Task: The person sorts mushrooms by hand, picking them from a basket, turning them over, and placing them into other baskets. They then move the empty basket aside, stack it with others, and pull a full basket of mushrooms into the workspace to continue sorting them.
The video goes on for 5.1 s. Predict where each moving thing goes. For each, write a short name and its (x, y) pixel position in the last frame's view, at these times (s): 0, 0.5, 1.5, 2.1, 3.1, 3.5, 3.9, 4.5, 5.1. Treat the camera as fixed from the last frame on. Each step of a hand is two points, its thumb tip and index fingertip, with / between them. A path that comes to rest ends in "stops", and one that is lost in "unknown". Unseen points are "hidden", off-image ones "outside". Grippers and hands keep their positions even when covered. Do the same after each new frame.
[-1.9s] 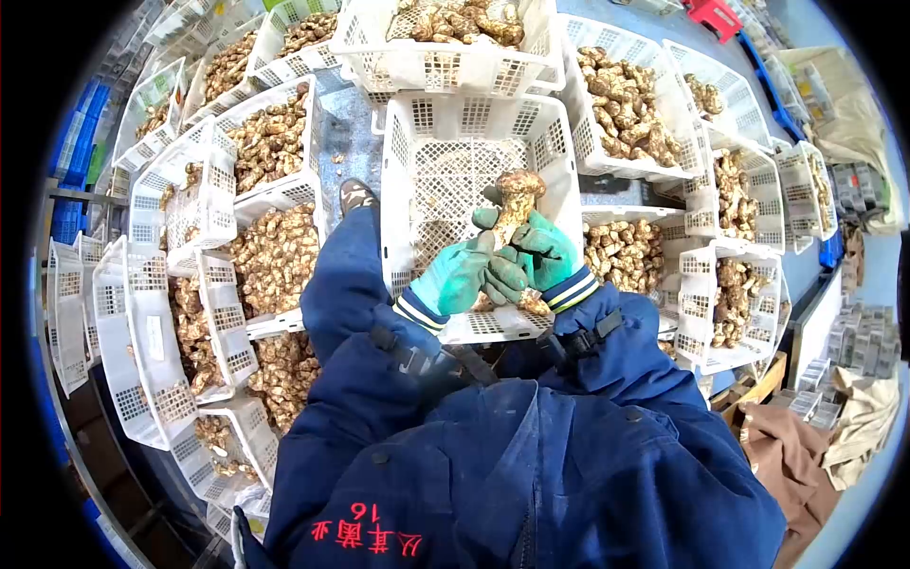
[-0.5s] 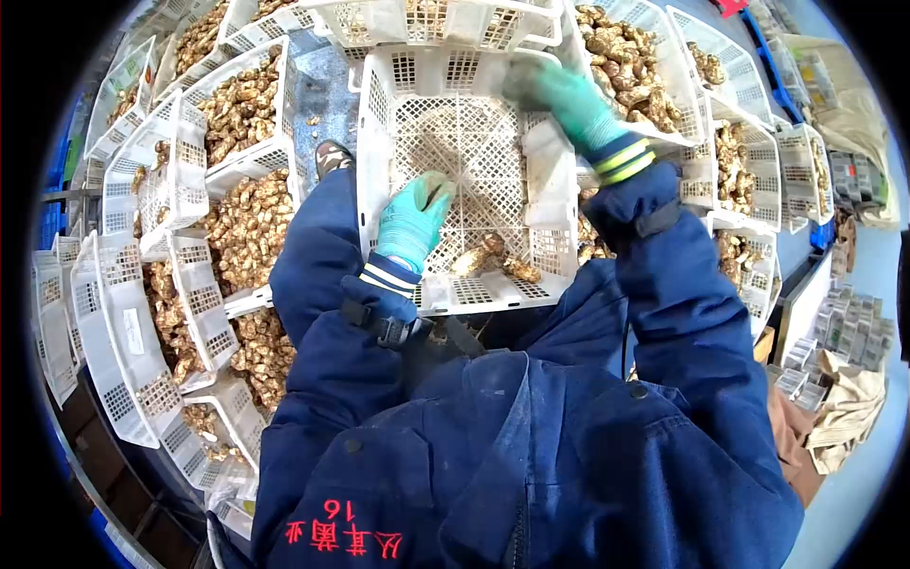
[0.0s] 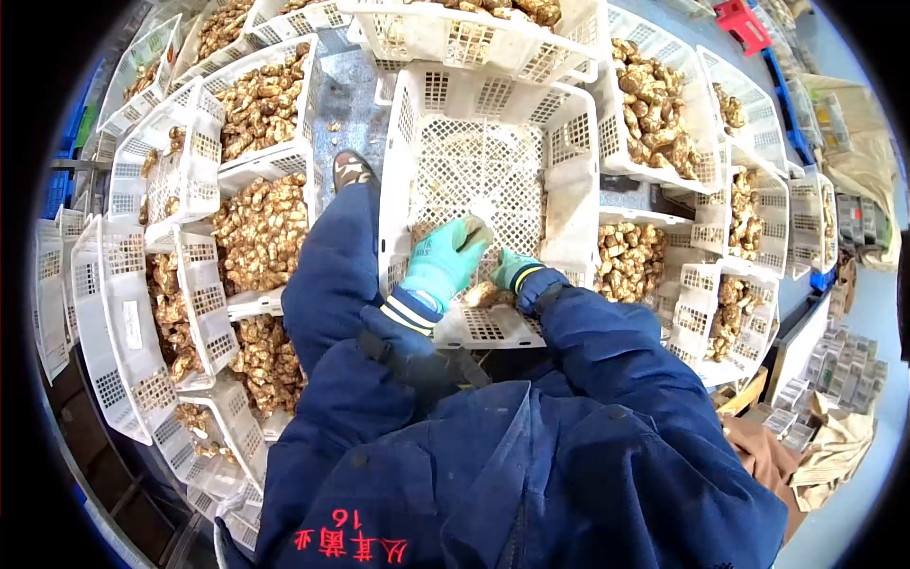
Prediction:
pale-stemmed mushroom with a dark cap: (486, 293) (535, 228) hidden hidden hidden hidden hidden hidden hidden
slender mottled mushroom: (538, 308) (538, 308) (538, 308) hidden (506, 211) (525, 222) (542, 213) (521, 215) (527, 224)
left hand: (488, 239)/(481, 231) (507, 249)/(523, 250) (452, 212)/(464, 196) (486, 226)/(488, 211) (511, 250)/(505, 241) (515, 268)/(516, 254) (517, 277)/(496, 278) (499, 251)/(515, 249) (486, 240)/(493, 236)
right hand: (493, 278)/(502, 255) (551, 218)/(556, 171) (570, 94)/(545, 79) (532, 302)/(534, 295) (525, 233)/(502, 219) (534, 218)/(506, 217) (559, 212)/(525, 204) (527, 222)/(499, 213) (538, 222)/(517, 219)

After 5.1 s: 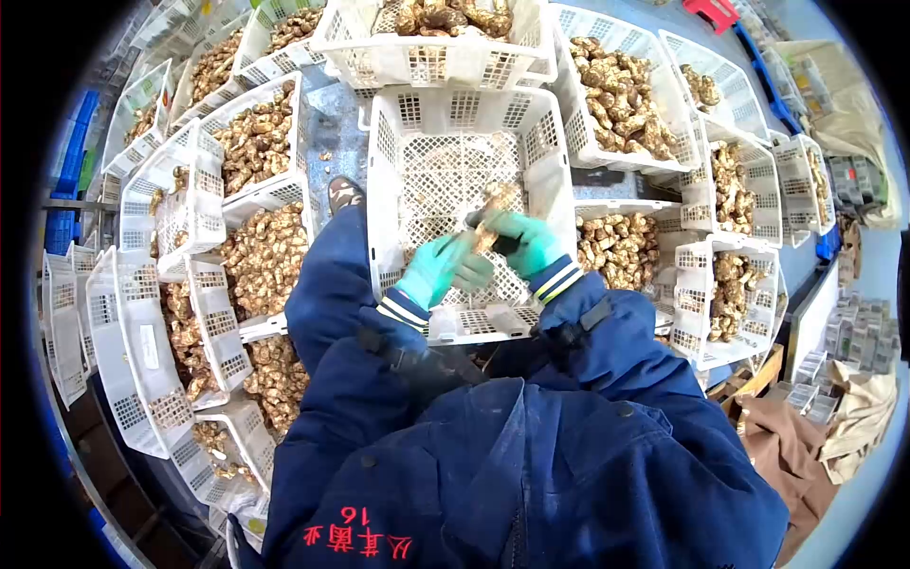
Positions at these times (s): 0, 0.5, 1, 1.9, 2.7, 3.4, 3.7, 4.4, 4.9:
white perforated plastic basket: (471, 206) (473, 220) (538, 348) outside hidden outside outside outside hidden
left hand: (460, 235)/(467, 232) (402, 273)/(378, 262) (388, 350)/(399, 330) outside/(254, 559) outside outside outside outside outside
right hand: (503, 212)/(485, 212) (561, 234)/(584, 217) (745, 274)/(717, 230) unknown

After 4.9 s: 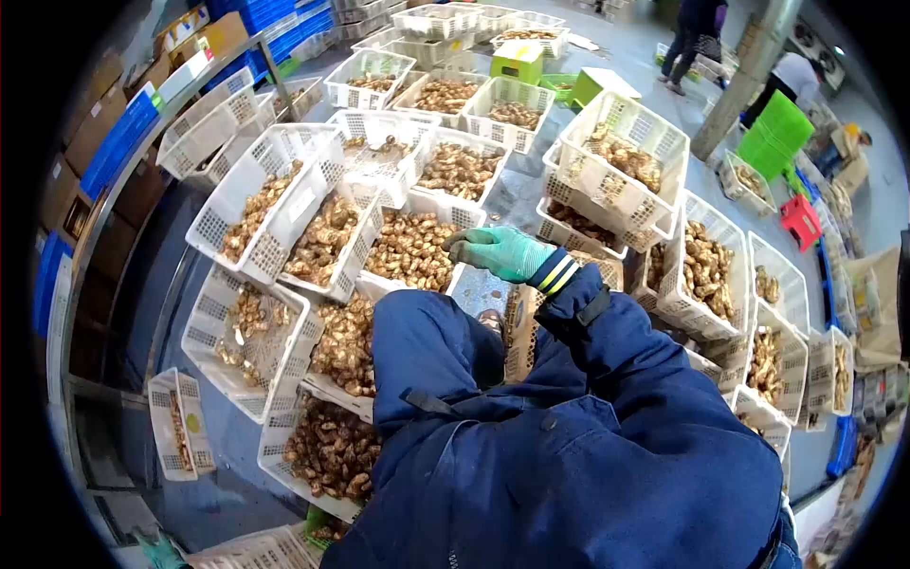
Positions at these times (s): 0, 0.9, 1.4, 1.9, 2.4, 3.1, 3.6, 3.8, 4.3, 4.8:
white basket partly filled with large mushrooms: (623, 156) (637, 158) (629, 156) (636, 197) (724, 215) (771, 242) (757, 255) stops
white basket full of mushrooms: (597, 211) (597, 211) (597, 211) (597, 211) (597, 211) (597, 211) (597, 211) (597, 211) (634, 167) (622, 163)
left hand: (151, 528)/(133, 527) (554, 209)/(550, 173) (595, 201)/(580, 190) (604, 209)/(604, 239) (692, 226)/(694, 228) (405, 119)/(399, 131) (543, 162)/(541, 158) (547, 161)/(538, 161) (552, 156)/(538, 162) (539, 173)/(539, 172)
right hand: (467, 259)/(451, 248) (681, 203)/(667, 221) (658, 197)/(650, 201) (660, 263)/(658, 264) (736, 299)/(731, 296) (780, 281)/(772, 280) (781, 289)/(771, 292) (771, 274)/(767, 276) (666, 208)/(678, 216) (669, 211)/(668, 209)

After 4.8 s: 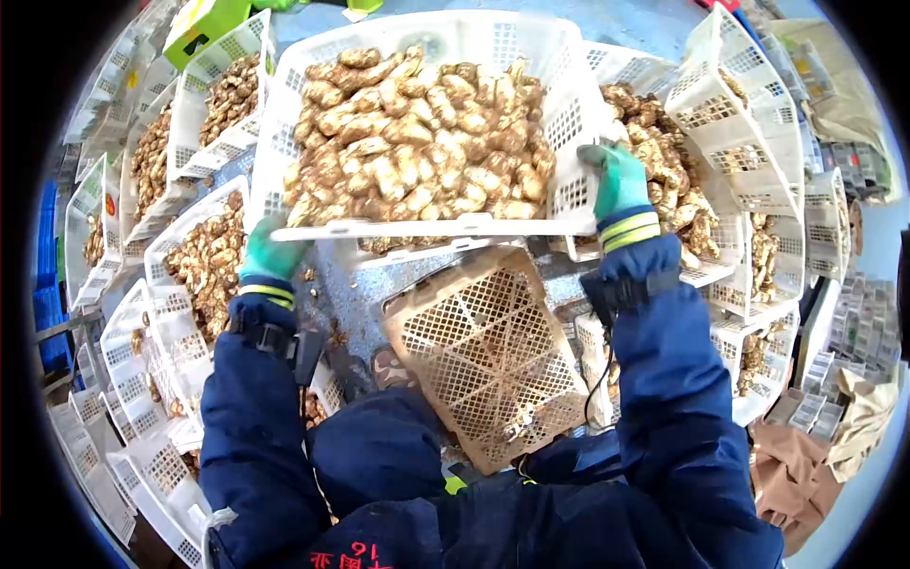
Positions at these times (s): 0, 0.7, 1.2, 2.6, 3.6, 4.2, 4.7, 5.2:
white basket full of mushrooms: (424, 135) (490, 392) (518, 422) (498, 399) stops
thick pale-stemmed mushroom: hidden hidden hidden hidden (562, 501) (515, 510) hidden hidden
left hand: (294, 227)/(295, 216) (306, 382)/(315, 371) (389, 480)/(385, 454) (499, 508)/(500, 483) (488, 523)/(524, 500) (510, 519)/(505, 489) (544, 531)/(530, 483) (489, 524)/(494, 474)
right hand: (586, 152)/(582, 143) (629, 506)/(624, 503) (646, 450)/(652, 417) (539, 475)/(522, 466) (584, 502)/(562, 495) (550, 512)/(551, 486) (572, 474)/(573, 455) (515, 398)/(512, 366)

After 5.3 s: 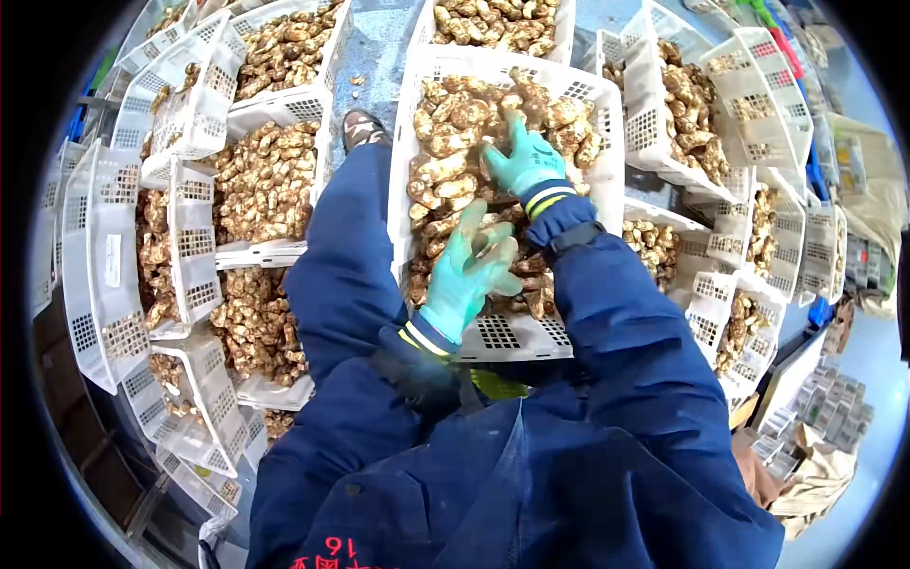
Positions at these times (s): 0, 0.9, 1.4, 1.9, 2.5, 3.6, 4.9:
small brown mushroom: (513, 108) (502, 238) (490, 244) (436, 74) hidden hidden hidden
left hand: (501, 249)/(491, 212) (473, 238)/(489, 236) (485, 261)/(487, 233) (474, 242)/(484, 233) (498, 248)/(505, 243) (489, 234)/(507, 229) (491, 256)/(469, 223)
right hand: (493, 147)/(516, 110) (539, 248)/(519, 236) (516, 239)/(503, 235) (451, 97)/(456, 95) (611, 182)/(594, 171) (588, 178)/(573, 175) (562, 201)/(559, 189)

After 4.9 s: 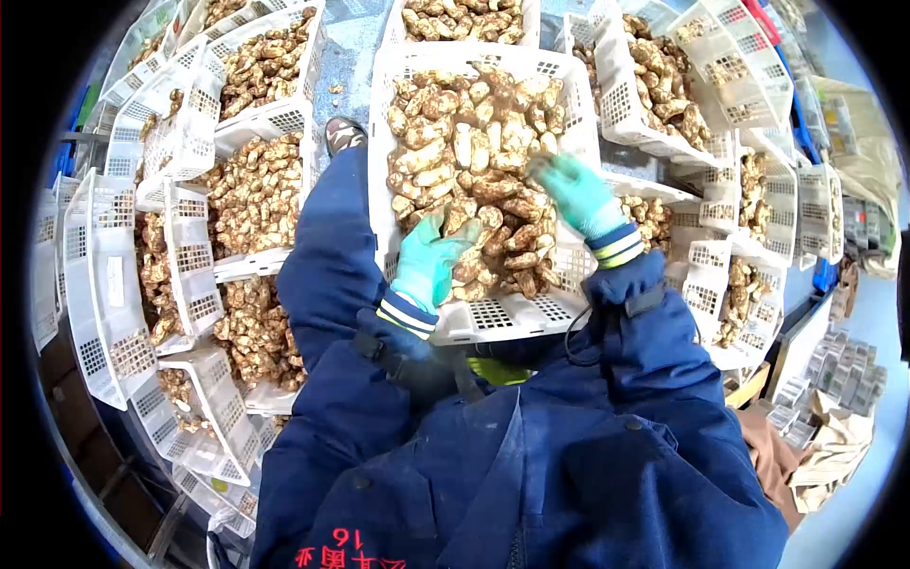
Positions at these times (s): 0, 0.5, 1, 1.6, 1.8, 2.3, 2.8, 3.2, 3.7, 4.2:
plump brown and cream mushroom: hidden (527, 93) (548, 206) (499, 212) (504, 207) (706, 85) hidden hidden hidden hidden
stubby cream mushroom: hidden hidden hidden hidden hidden hidden (410, 142) (489, 186) (483, 242) (510, 248)
left hand: (469, 235)/(447, 208) (499, 253)/(486, 222) (477, 219)/(488, 215) (465, 231)/(490, 242) (477, 239)/(492, 240) (497, 259)/(506, 251) (500, 291)/(477, 308) (471, 227)/(483, 235) (490, 236)/(484, 214) (502, 245)/(523, 221)
right hand: (531, 173)/(529, 164) (528, 108)/(532, 91) (566, 210)/(534, 179) (493, 231)/(486, 205) (498, 230)/(501, 219) (687, 105)/(667, 99) (416, 177)/(406, 143) (514, 169)/(490, 167) (503, 239)/(492, 214) (514, 171)/(523, 137)

